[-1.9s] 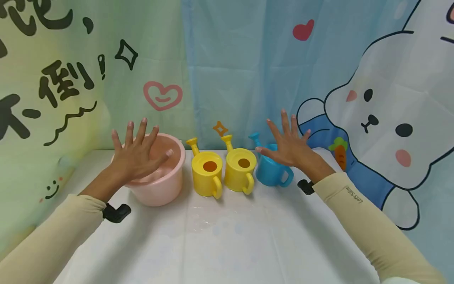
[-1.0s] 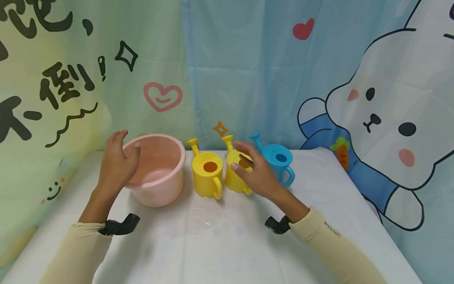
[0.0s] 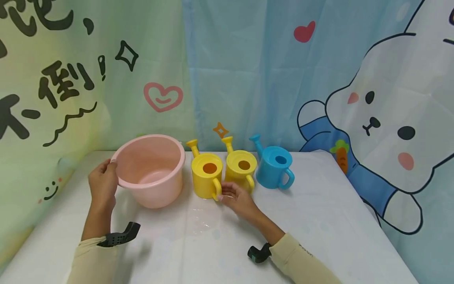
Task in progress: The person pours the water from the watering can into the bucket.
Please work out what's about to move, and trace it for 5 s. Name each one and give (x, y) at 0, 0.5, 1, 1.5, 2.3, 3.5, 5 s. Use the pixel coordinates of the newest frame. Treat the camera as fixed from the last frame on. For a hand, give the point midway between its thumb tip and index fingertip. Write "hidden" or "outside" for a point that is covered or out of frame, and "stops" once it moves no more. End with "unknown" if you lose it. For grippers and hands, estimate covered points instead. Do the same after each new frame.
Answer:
yellow watering can: (207, 175) (207, 176) (208, 177) (208, 178) (215, 182) (216, 177) (219, 169)
right hand: (225, 189) (222, 188) (223, 185) (226, 185) (238, 185) (243, 183) (247, 158)

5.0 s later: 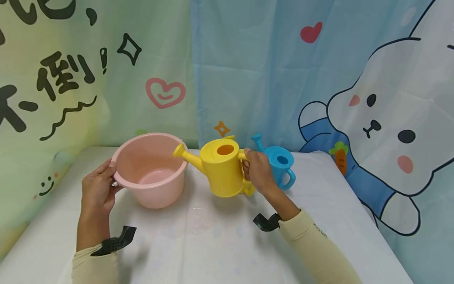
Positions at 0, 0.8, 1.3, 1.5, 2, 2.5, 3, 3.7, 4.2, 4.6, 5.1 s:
yellow watering can: (223, 168) (225, 163) (222, 162) (223, 161) (222, 159) (221, 158) (221, 157) (219, 156) stops
right hand: (252, 158) (250, 149) (246, 145) (245, 144) (242, 141) (240, 140) (237, 138) (233, 136) stops

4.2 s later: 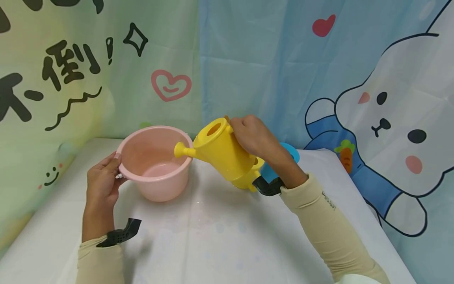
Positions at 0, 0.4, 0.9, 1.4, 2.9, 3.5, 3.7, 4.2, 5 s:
right hand: (239, 130) (239, 130) (239, 130) (235, 129) (232, 125) (232, 125) (232, 125) (229, 125) (228, 122)

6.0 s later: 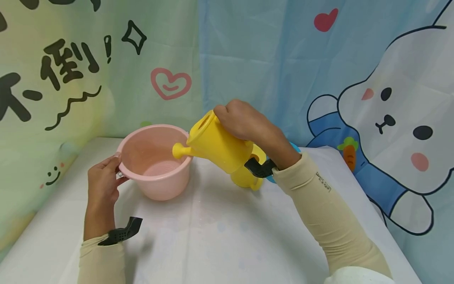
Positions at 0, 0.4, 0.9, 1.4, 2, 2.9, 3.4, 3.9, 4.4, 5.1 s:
right hand: (229, 119) (227, 119) (228, 119) (227, 120) (225, 118) (221, 118) (221, 117) (219, 117) stops

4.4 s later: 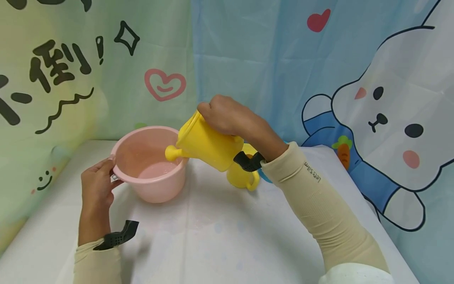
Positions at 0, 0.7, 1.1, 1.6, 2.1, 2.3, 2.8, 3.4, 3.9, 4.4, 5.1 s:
right hand: (214, 118) (212, 117) (211, 116) (210, 115) (207, 116) (207, 115) (205, 115) (204, 115) (205, 116) (215, 119) (229, 133)

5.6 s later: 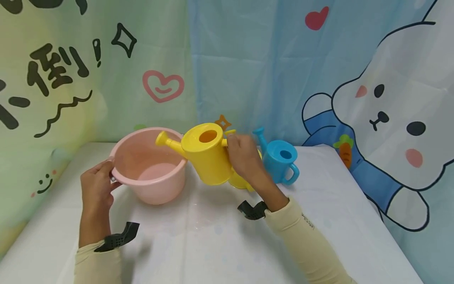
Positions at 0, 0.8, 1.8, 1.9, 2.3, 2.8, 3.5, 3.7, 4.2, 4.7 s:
yellow watering can: (208, 154) (210, 159) (209, 168) (210, 168) (210, 168) (211, 171) stops
right hand: (235, 145) (235, 162) (229, 171) (229, 171) (228, 173) (229, 179) (229, 179) (233, 176) (251, 177) (272, 174)

